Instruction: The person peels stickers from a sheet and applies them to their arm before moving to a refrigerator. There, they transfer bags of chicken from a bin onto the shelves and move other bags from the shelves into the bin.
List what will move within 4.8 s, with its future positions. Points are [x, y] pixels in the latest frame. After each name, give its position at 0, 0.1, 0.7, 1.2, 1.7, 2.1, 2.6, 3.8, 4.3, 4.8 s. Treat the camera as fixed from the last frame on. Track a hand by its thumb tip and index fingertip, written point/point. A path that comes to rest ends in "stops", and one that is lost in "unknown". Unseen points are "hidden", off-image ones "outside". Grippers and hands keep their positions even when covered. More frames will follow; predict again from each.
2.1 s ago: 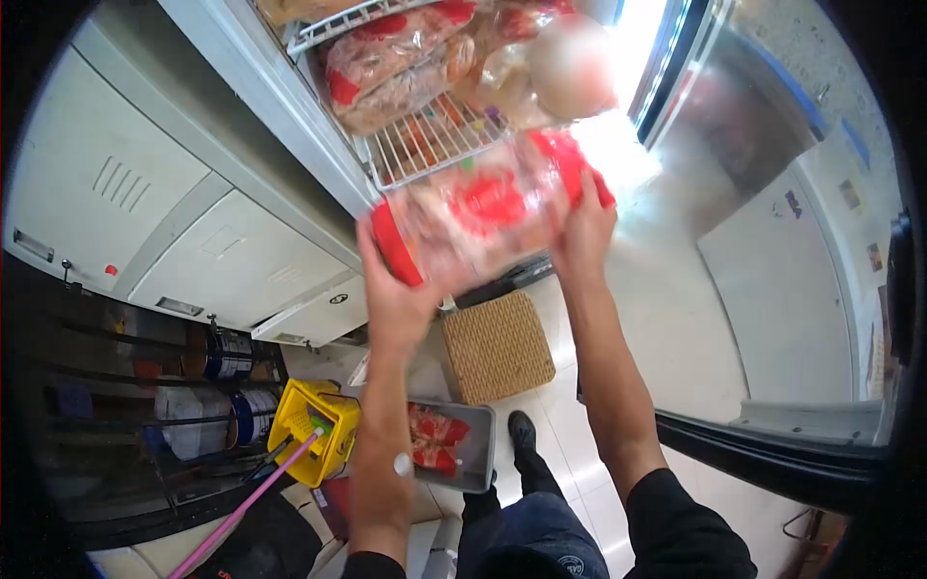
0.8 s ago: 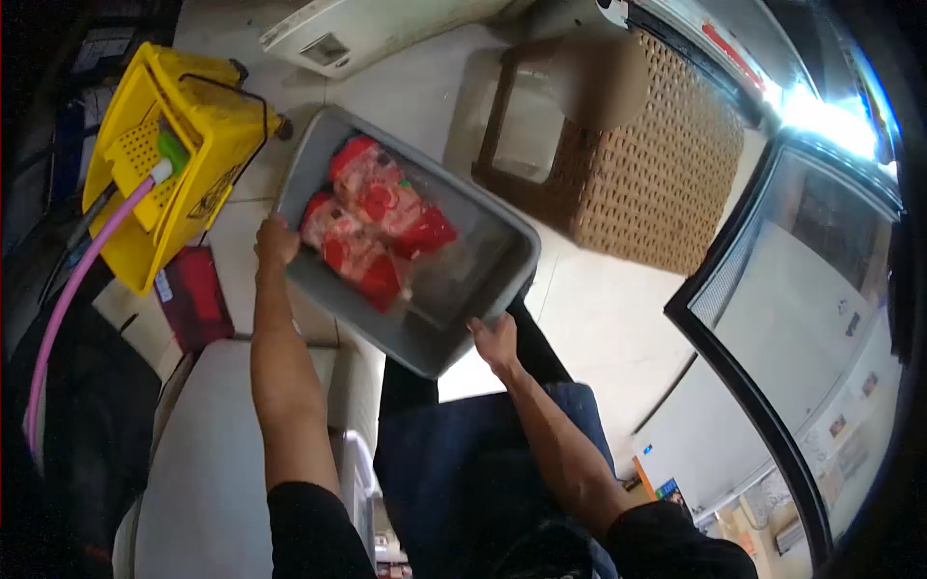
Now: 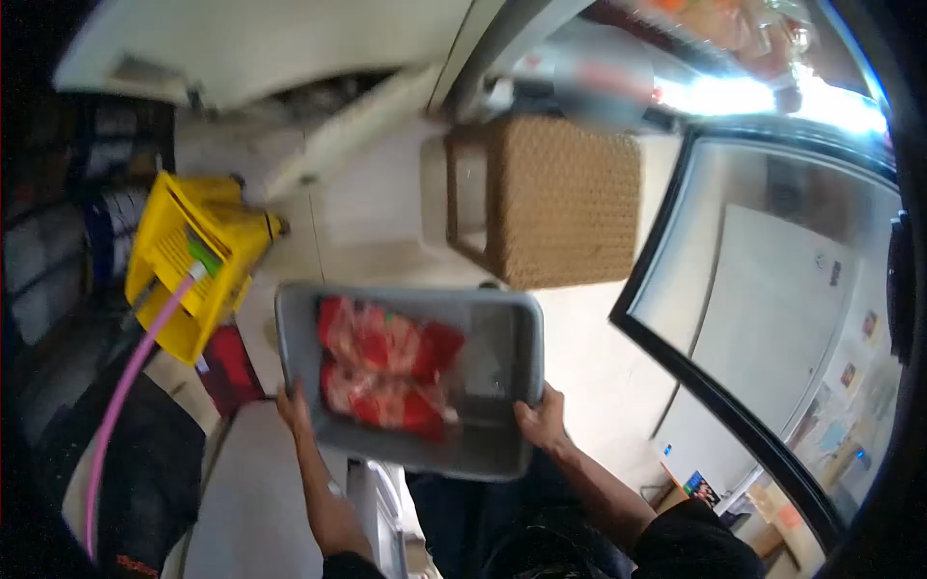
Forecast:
red-labelled bag of chicken: [388, 339] [388, 339] [388, 339] [518, 177] [548, 235] [889, 221] hidden hidden hidden hidden
gray plastic bin: [410, 379] [433, 391] [594, 221] [581, 216] [586, 211] [579, 223] [593, 212] hidden hidden hidden
left hand: [296, 377]/[290, 377] [289, 413]/[293, 412] [436, 286]/[424, 309] [453, 281]/[438, 298] [449, 276]/[429, 288] [448, 277]/[427, 288] [456, 279]/[431, 290] unknown
right hand: [522, 397]/[525, 378] [582, 399]/[586, 380] [713, 227]/[722, 213] [601, 155]/[610, 162] [666, 236]/[637, 239] unknown

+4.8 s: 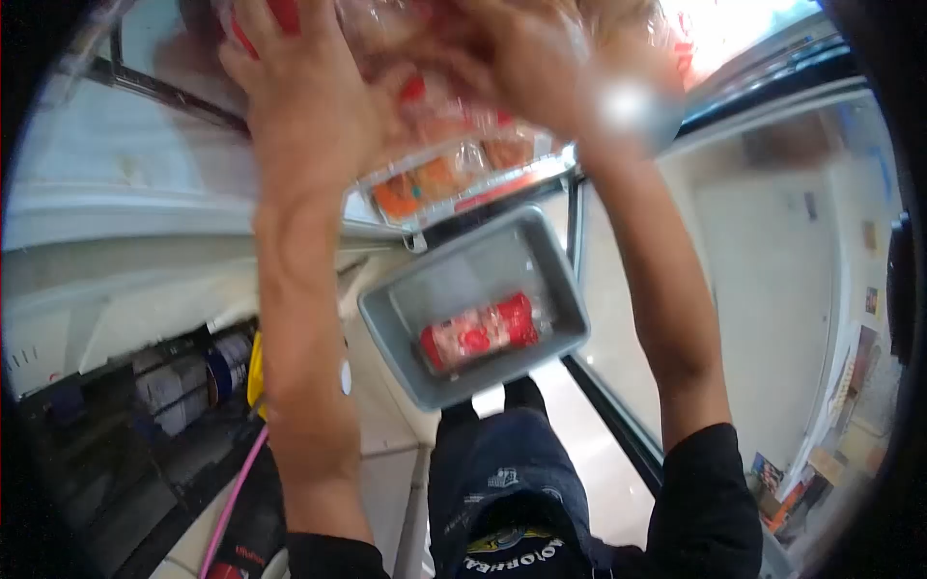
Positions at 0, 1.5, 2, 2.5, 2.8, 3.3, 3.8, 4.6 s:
red-labelled bag of chicken: [380, 26] [430, 26] stops
red-labelled bag of chicken: [479, 333] [453, 350] [503, 397] outside outside outside outside outside
left hand: [383, 38]/outside [420, 385]/[415, 387] [406, 366]/[428, 345] [228, 112]/[206, 70] outside/[194, 11] outside outside outside
right hand: [442, 32]/outside [469, 358]/[474, 355] [549, 419]/[536, 405] [671, 15]/outside outside outside outside outside

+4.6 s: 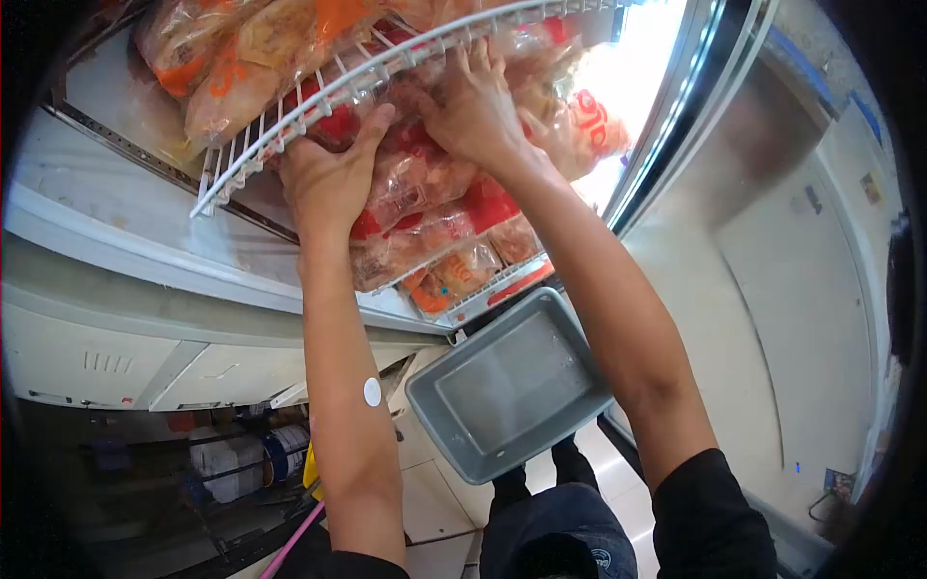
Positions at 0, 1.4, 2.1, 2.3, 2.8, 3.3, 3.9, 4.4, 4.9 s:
red-labelled bag of chicken: [394, 98] [406, 91] [345, 136] [327, 143] [330, 148] [329, 139] [323, 162] stops
left hand: [384, 115]/[311, 118] [404, 225]/[358, 178] [414, 199]/[364, 168] [418, 203]/[366, 173] [332, 200]/[262, 199] [299, 181]/[247, 186] [360, 292]/[289, 264] [419, 470]/[430, 461] [336, 412]/[351, 375]
right hand: [415, 95]/[462, 34] [451, 32]/[467, 25] [393, 46]/[412, 44] [373, 36]/[386, 36] [385, 101]/[409, 35] [372, 105]/[376, 51] [496, 70]/[509, 33] [563, 386]/[561, 380] [463, 505]/[461, 497]

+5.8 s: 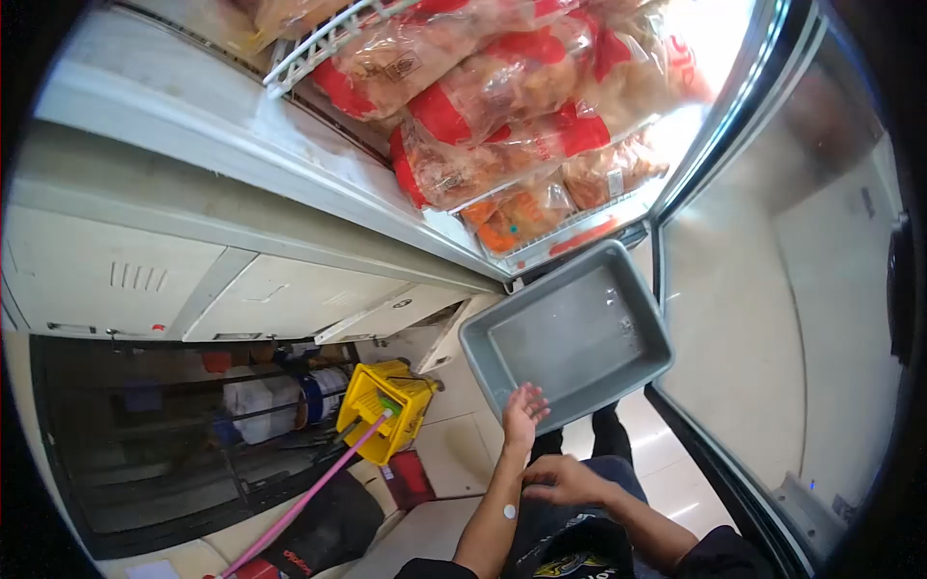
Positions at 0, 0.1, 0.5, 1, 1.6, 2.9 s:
round white sticker: [508, 511] [508, 511] [508, 511] [512, 479] hidden [524, 216]
left hand: [521, 392]/[528, 387] [519, 410]/[525, 407] [466, 427]/[476, 426] [487, 365]/[499, 363] [511, 360]/[523, 359] [502, 386]/[512, 386]
right hand: [530, 488]/[526, 476] [548, 460]/[548, 448] [549, 427]/[550, 415] [503, 491]/[490, 484] [507, 474]/[503, 470] [504, 193]/[507, 188]

